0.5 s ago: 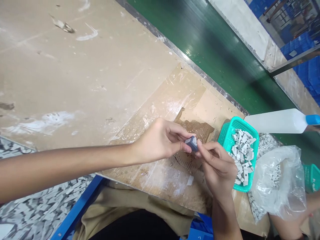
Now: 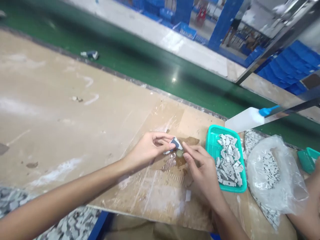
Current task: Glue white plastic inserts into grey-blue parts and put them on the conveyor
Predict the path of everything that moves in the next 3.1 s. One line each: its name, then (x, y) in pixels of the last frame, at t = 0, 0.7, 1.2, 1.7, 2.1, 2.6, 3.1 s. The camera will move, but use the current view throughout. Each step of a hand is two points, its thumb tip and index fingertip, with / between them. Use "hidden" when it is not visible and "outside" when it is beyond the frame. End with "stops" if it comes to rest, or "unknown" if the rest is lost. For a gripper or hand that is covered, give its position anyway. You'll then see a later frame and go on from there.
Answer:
grey-blue plastic part: (174, 145) (176, 83) (75, 30) stops
left hand: (177, 146)/(176, 140) (181, 89)/(180, 85) (166, 127)/(182, 118) (168, 131)/(181, 123) (168, 133)/(181, 124) (177, 161)/(186, 138) (170, 141)/(181, 129)
right hand: (186, 154)/(181, 142) (212, 147)/(208, 136) (190, 140)/(185, 140) (195, 136)/(193, 140) (197, 141)/(192, 135) (197, 143)/(192, 141) (197, 139)/(194, 142)

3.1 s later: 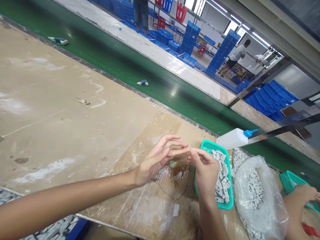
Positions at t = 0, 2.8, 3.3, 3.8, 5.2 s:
grey-blue plastic part: hidden (223, 128) (223, 128) (223, 128) (175, 129)
white plastic insert: hidden (194, 159) (225, 155) (251, 160) (186, 161)
right hand: (191, 150)/(188, 153) (196, 161)/(195, 160) (228, 158)/(226, 157) (256, 163)/(252, 161) (188, 165)/(185, 160)

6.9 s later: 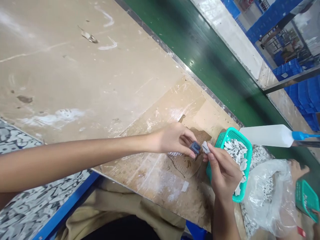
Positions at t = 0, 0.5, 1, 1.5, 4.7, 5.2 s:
grey-blue plastic part: (195, 148) (194, 151) (198, 148) (231, 159) hidden hidden
white plastic insert: (206, 147) (197, 149) (195, 146) (196, 144) hidden hidden
right hand: (209, 155)/(207, 144) (204, 158)/(199, 149) (202, 158)/(196, 146) (205, 155)/(194, 146) (277, 160)/(267, 155) (280, 161)/(271, 158)

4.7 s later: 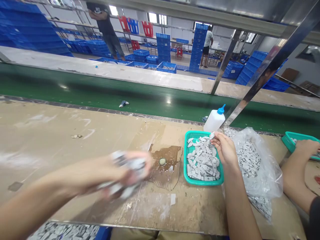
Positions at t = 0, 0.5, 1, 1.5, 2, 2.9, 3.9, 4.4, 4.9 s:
grey-blue plastic part: (205, 119) (205, 119) (205, 119) (193, 113) (146, 130) (88, 158) (97, 160) (123, 154) (163, 132)
white plastic insert: (213, 135) (219, 134) (217, 135) (209, 134) (181, 143) (158, 162) (155, 157) (153, 156) (169, 135)
right hand: (214, 133)/(214, 134) (221, 131)/(221, 133) (219, 132)/(217, 131) (210, 134)/(208, 131) (180, 147)/(181, 142) (162, 164)/(158, 163) (164, 162)/(152, 156) (159, 163)/(148, 157) (177, 148)/(172, 140)

